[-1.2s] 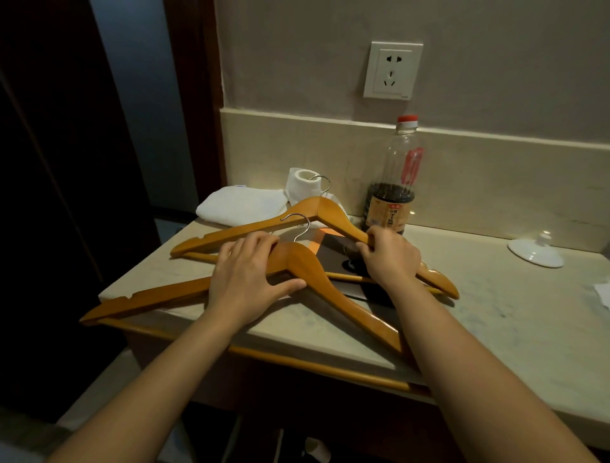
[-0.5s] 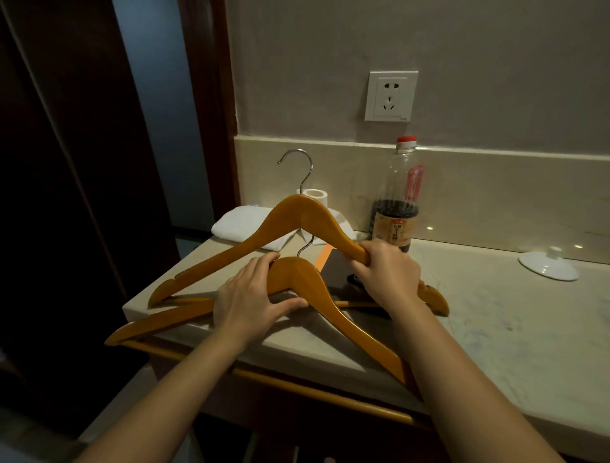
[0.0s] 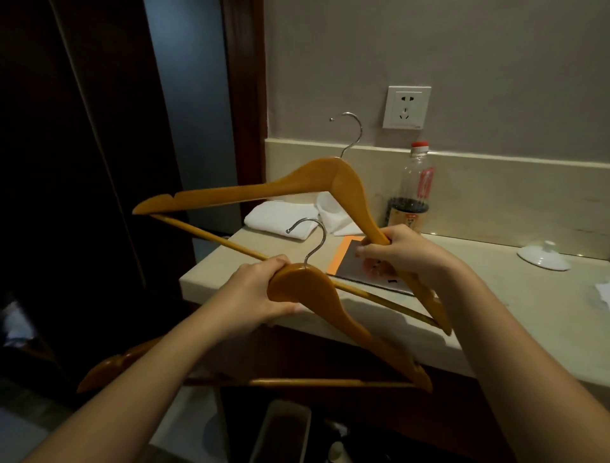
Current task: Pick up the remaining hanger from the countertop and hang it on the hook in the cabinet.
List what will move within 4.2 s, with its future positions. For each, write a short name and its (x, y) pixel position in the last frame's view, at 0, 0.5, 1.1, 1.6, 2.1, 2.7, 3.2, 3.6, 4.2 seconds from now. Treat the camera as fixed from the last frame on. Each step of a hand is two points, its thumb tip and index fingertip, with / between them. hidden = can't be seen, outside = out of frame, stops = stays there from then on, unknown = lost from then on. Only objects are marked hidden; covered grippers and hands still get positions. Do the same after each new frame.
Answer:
wooden hanger with metal hook: (303, 286) outside outside outside outside outside outside outside outside
wooden hanger with metal hook: (335, 177) (178, 299) outside outside outside outside (37, 410) outside outside
left hand: (306, 305)/(301, 267) outside outside outside outside outside outside outside outside
right hand: (352, 249)/(353, 254) (206, 391)/(210, 401) outside outside outside outside (49, 416)/(69, 413) outside outside

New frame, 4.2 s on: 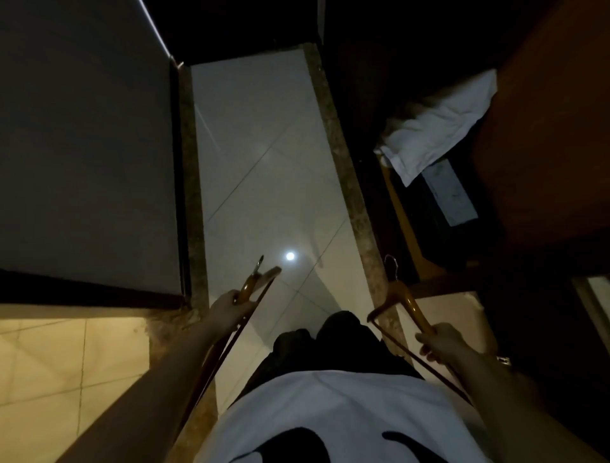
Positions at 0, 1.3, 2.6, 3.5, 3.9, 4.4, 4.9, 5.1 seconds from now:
wooden hanger with metal hook: (251, 285) (374, 42) outside hidden hidden hidden hidden hidden
wooden hanger with metal hook: (397, 293) (469, 44) hidden hidden hidden hidden hidden hidden
left hand: (255, 301)/(252, 299) (368, 44)/(368, 48) outside unknown
right hand: (416, 336)/(422, 341) (465, 90)/(467, 90) unknown

